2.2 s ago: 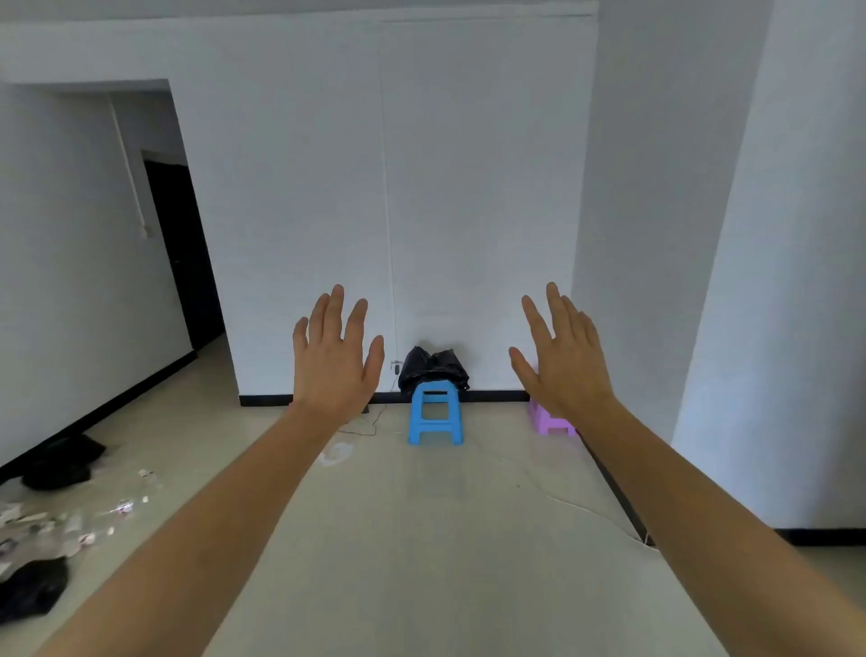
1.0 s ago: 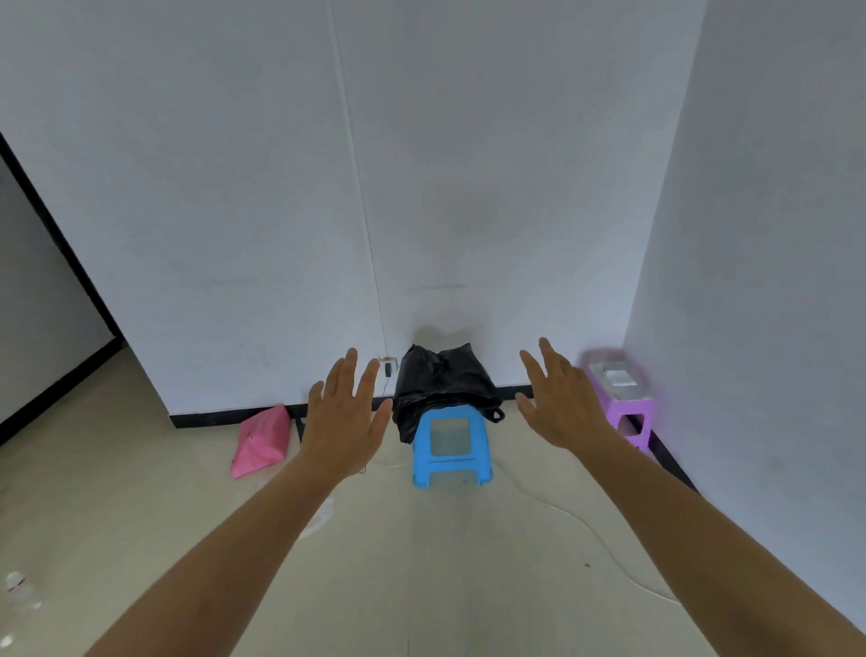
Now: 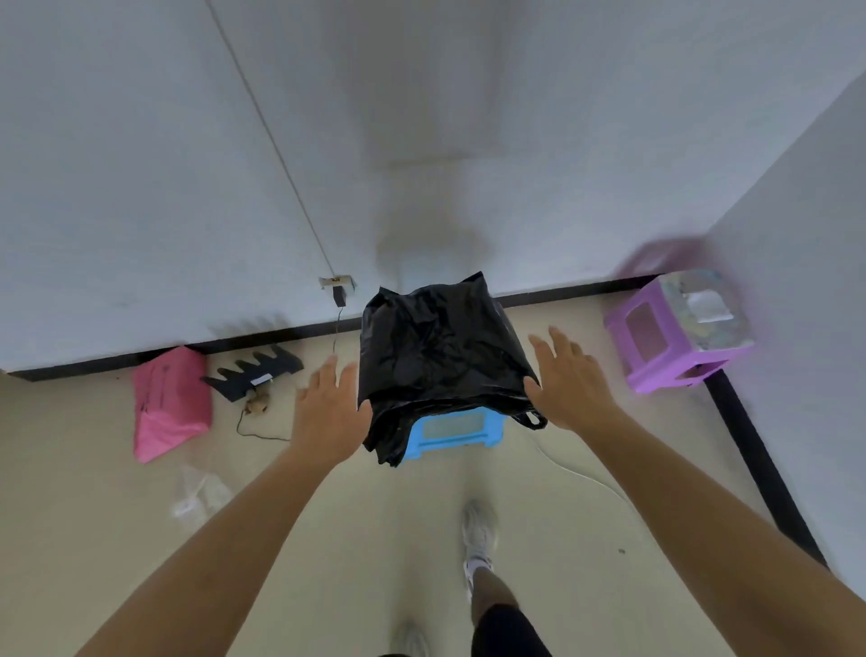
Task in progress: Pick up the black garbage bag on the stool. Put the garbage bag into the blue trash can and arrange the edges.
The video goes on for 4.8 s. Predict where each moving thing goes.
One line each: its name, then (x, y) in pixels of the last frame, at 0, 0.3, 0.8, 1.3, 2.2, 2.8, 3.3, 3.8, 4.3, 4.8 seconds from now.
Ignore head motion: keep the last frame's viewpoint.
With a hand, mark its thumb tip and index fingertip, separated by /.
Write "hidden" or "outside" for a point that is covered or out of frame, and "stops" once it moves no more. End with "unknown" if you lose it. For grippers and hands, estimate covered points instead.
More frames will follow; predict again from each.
black garbage bag: (441, 352) (441, 352) (436, 341) (477, 324) hidden hidden hidden hidden hidden hidden
left hand: (366, 400)/(349, 365) (398, 412)/(386, 387) (384, 376)/(385, 372) (410, 282)/(412, 278) unknown
right hand: (525, 374)/(537, 333) (487, 382)/(491, 350) (491, 372)/(485, 359) (583, 344)/(580, 318) unknown

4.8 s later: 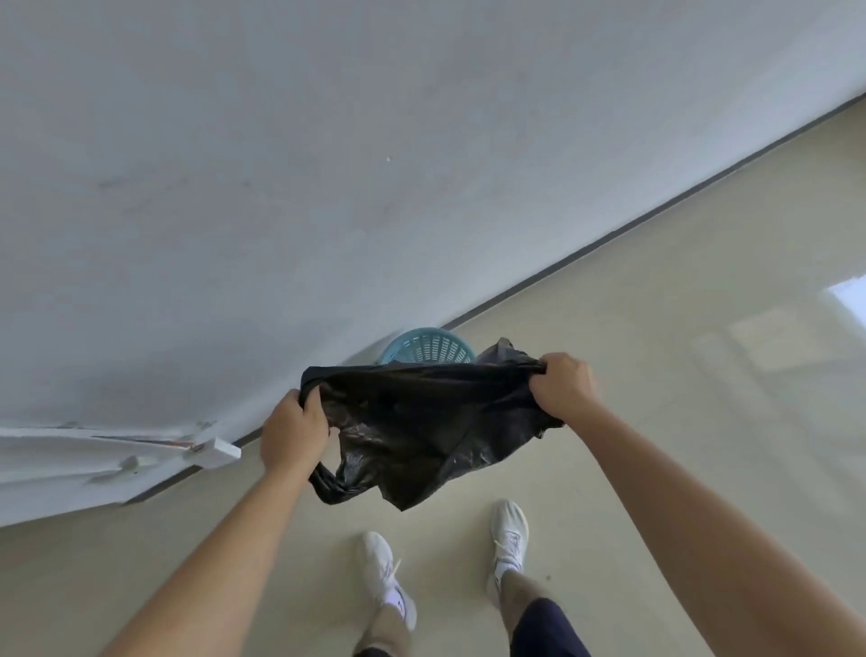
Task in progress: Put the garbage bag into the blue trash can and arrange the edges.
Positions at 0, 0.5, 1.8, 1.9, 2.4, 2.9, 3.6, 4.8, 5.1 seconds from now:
black garbage bag: (426, 420) (415, 421) (419, 397) (422, 390) (421, 393) (419, 389) (433, 383) (437, 388) (430, 386)
left hand: (308, 385)/(314, 408) (375, 414)/(380, 403) (384, 362)/(378, 377) (374, 359)/(372, 378) (392, 357)/(376, 358) (374, 352)/(369, 347) (387, 355)/(386, 343) (455, 436)/(465, 429) (449, 423)/(454, 417)
right hand: (546, 383)/(539, 387) (465, 397)/(462, 380) (434, 359)/(454, 363) (454, 344)/(468, 354) (455, 352)/(448, 349) (444, 339)/(444, 333) (468, 347)/(466, 363) (487, 367)/(488, 363) (487, 370)/(486, 359)

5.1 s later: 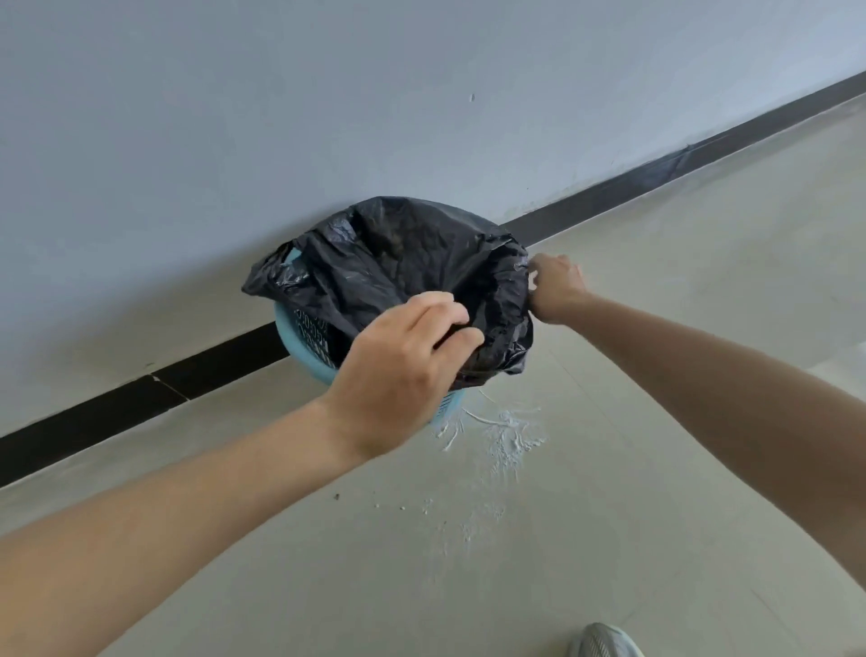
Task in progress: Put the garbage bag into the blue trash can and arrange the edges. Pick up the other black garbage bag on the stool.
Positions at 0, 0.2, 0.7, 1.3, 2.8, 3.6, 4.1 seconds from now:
black garbage bag: (406, 278) (404, 286) (385, 288) (421, 289) (415, 298) stops
left hand: (454, 344)/(468, 331) (438, 373)/(426, 347) (351, 371)/(349, 342) (294, 303)/(314, 316) (322, 267)/(283, 236) unknown
right hand: (530, 288)/(526, 273) (523, 201)/(527, 179) (387, 361)/(394, 334) (385, 381)/(382, 387) (466, 261)/(480, 228) unknown

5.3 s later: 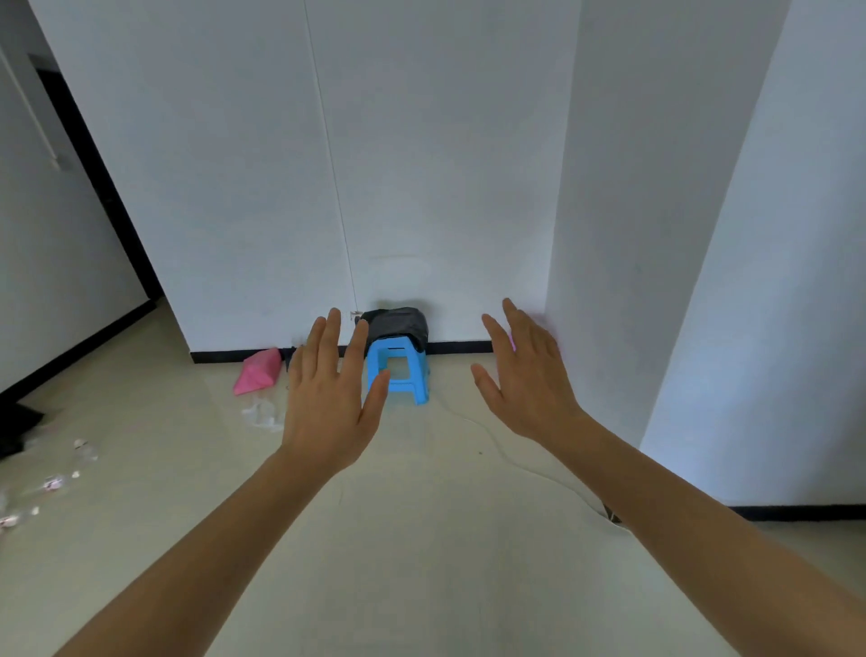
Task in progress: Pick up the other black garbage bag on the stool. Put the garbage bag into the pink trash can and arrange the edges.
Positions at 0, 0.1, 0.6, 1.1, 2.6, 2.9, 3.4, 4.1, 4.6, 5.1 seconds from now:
black garbage bag: (395, 325) (395, 325) (395, 325) (395, 325) (391, 316) (389, 296) (382, 270) (381, 292) (221, 411) (84, 628)
left hand: (382, 373)/(358, 328) (369, 340)/(349, 304) (344, 252)/(332, 235) (376, 238)/(369, 228) (374, 325)/(375, 327) (379, 290)/(379, 292) (395, 256)/(396, 258) (386, 277)/(385, 272) (249, 394)/(238, 394) (151, 644)/outside
right hand: (478, 366)/(492, 319) (453, 328)/(464, 289) (396, 258)/(403, 236) (414, 241)/(419, 227) (411, 321)/(410, 323) (392, 306)/(397, 303) (412, 273)/(413, 276) (367, 295)/(368, 308) (157, 429)/(163, 444) outside

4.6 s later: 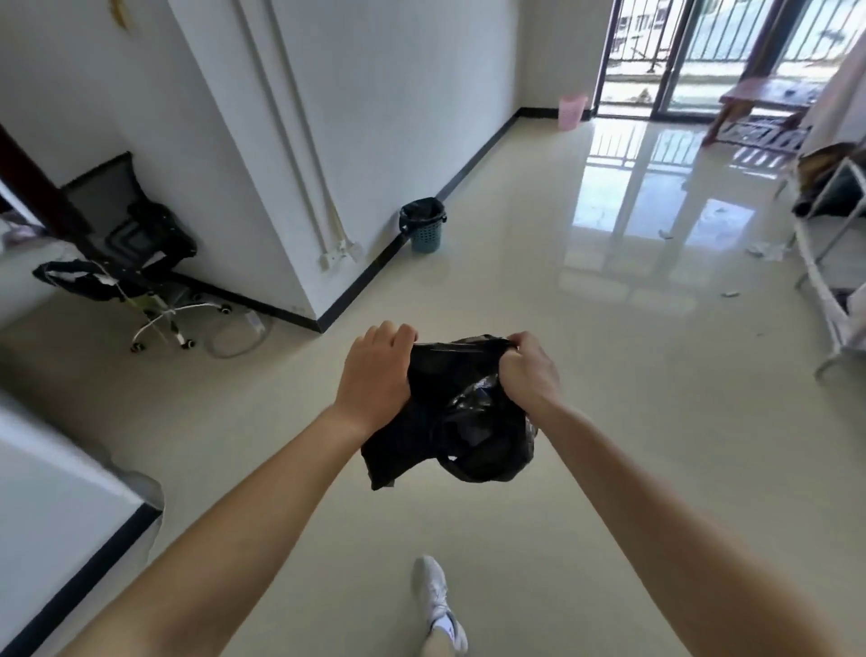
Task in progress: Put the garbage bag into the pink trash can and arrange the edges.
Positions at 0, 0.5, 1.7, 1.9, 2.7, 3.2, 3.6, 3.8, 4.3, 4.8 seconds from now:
black garbage bag: (449, 409) (509, 239) (564, 85) (570, 79) (587, 49) (593, 31) (601, 16) (599, 16) (598, 12) (592, 23)
left hand: (395, 364)/(406, 347) (457, 204)/(469, 187) (548, 74)/(543, 73) (552, 73)/(562, 57) (575, 44)/(575, 45) (591, 20)/(591, 21) (592, 6)/(593, 1) (594, 6)/(593, 1) (584, 12)/(584, 13) (579, 27)/(581, 27)
right hand: (513, 355)/(501, 338) (555, 218)/(556, 193) (588, 76)/(582, 74) (599, 73)/(597, 68) (602, 30)/(595, 30) (610, 28)/(612, 23) (617, 14)/(619, 11) (613, 16)/(616, 19) (618, 8)/(617, 6) (604, 22)/(605, 22)

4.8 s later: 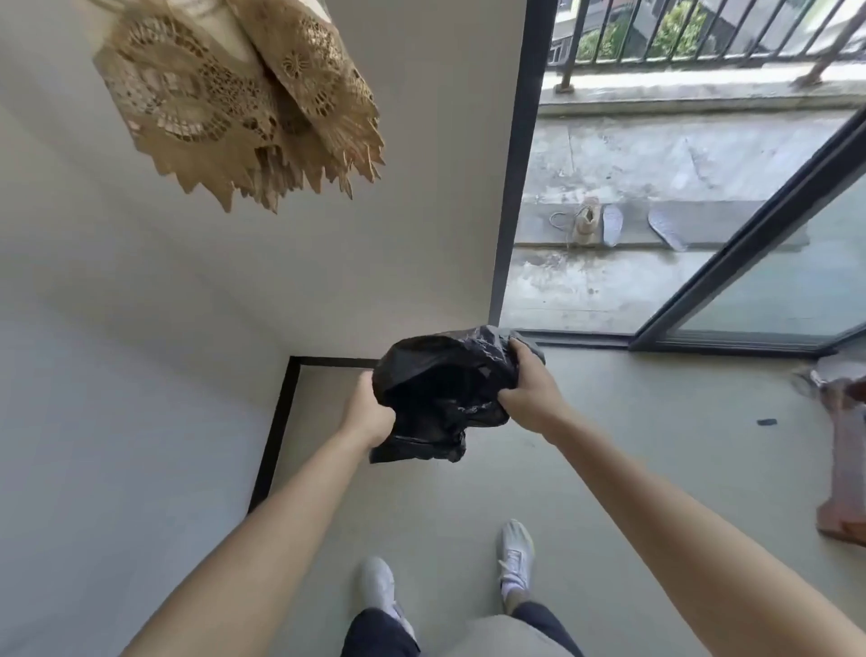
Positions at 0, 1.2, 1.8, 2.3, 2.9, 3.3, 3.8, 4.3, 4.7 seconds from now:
black garbage bag: (440, 386) (431, 403) (429, 406) (436, 408) (437, 407) (435, 403) stops
left hand: (378, 415)/(386, 378) (403, 410)/(410, 387) (392, 391)/(397, 381) (408, 384)/(402, 386) (420, 386)/(408, 380) (410, 372)/(406, 383) (402, 371)/(401, 373) (397, 383)/(403, 391) (401, 376)/(402, 373)
right hand: (510, 395)/(510, 343) (440, 415)/(436, 415) (438, 394)/(455, 385) (466, 383)/(467, 382) (464, 386)/(463, 378) (459, 379)/(456, 373) (447, 375)/(455, 359) (449, 378)/(462, 380) (461, 378)/(472, 379)

